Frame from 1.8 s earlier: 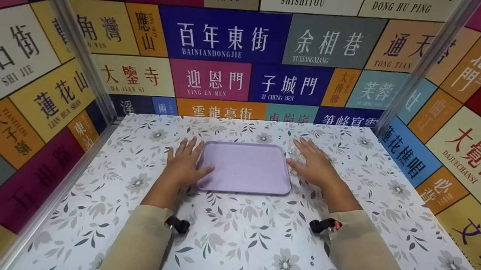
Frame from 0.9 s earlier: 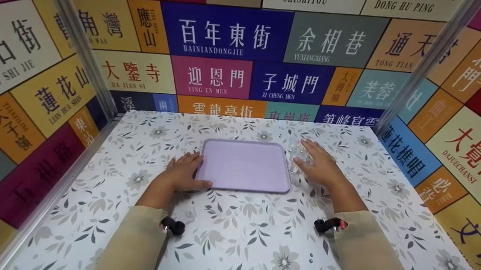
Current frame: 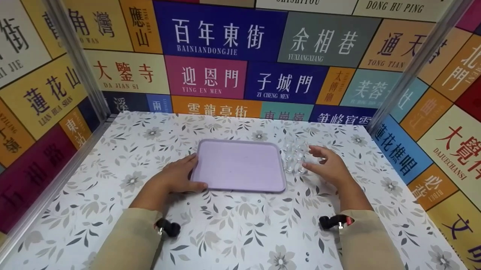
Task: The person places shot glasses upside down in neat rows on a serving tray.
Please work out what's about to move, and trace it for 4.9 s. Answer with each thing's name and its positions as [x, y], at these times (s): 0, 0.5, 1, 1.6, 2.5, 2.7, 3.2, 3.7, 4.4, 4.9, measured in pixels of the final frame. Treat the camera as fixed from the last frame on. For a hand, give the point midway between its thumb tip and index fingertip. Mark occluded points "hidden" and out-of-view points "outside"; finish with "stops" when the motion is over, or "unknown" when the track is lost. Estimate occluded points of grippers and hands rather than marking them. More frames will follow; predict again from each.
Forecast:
clear shot glass: [303, 167] [303, 167] [303, 167] [305, 162] [292, 140] [278, 139] [241, 144] [223, 155] [213, 168] [213, 169]
right hand: [311, 151] [308, 162] [306, 165] [309, 161] [294, 139] [280, 138] [246, 141] [225, 150] [217, 160] [231, 153]

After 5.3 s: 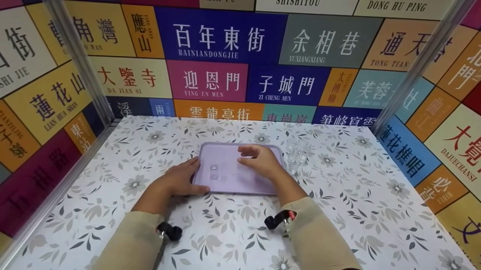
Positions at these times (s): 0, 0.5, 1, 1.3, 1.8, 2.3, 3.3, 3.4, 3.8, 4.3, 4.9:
clear shot glass: [304, 159] [304, 159] [304, 159] [304, 159] [304, 159] [304, 159] [303, 158] [303, 158] [306, 152] [306, 144] [288, 136]
right hand: [243, 151] [264, 146] [277, 139] [286, 138] [308, 140] [311, 146] [307, 154] [307, 154] [309, 148] [309, 139] [293, 133]

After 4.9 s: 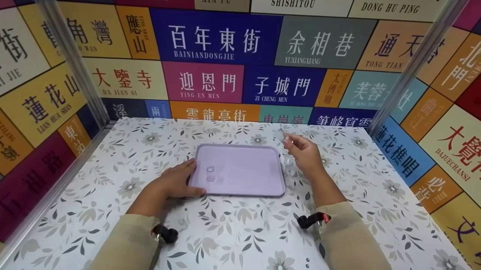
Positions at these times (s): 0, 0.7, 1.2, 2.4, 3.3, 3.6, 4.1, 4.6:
clear shot glass: [284, 137] [249, 144] [234, 152] [223, 173] stops
right hand: [289, 134] [255, 140] [236, 146] [225, 165] [256, 139] [273, 133] [301, 129] [307, 135]

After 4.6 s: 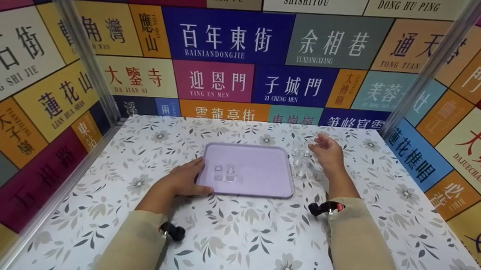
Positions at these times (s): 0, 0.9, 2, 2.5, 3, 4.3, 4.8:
clear shot glass: [307, 152] [307, 151] [311, 141] [310, 135] [295, 134] [263, 139] [260, 141]
right hand: [318, 136] [311, 148] [315, 140] [312, 136] [296, 135] [268, 138] [269, 137]

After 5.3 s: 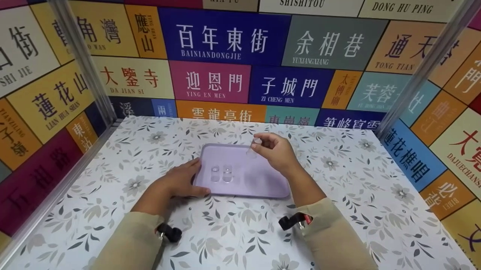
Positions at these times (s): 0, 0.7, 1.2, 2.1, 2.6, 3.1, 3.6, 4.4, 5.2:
clear shot glass: [254, 146] [241, 152] [239, 168] [238, 174] stops
right hand: [257, 138] [243, 144] [242, 161] [242, 159] [255, 150] [284, 147] [306, 148] [304, 159] [301, 168]

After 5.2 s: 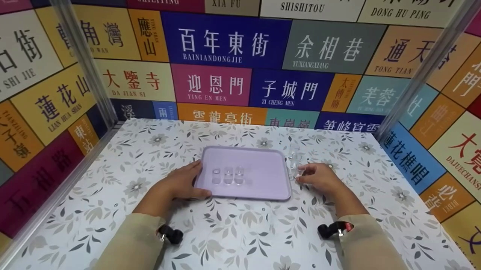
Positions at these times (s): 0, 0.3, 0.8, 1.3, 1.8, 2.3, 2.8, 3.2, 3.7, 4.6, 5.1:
clear shot glass: [298, 174] [298, 172] [294, 168] [289, 160] [276, 156] [272, 156] [257, 155] [253, 160] [251, 173] stops
right hand: [301, 170] [301, 170] [298, 165] [294, 158] [285, 148] [274, 150] [260, 148] [255, 153] [254, 166] [256, 159] [271, 149]

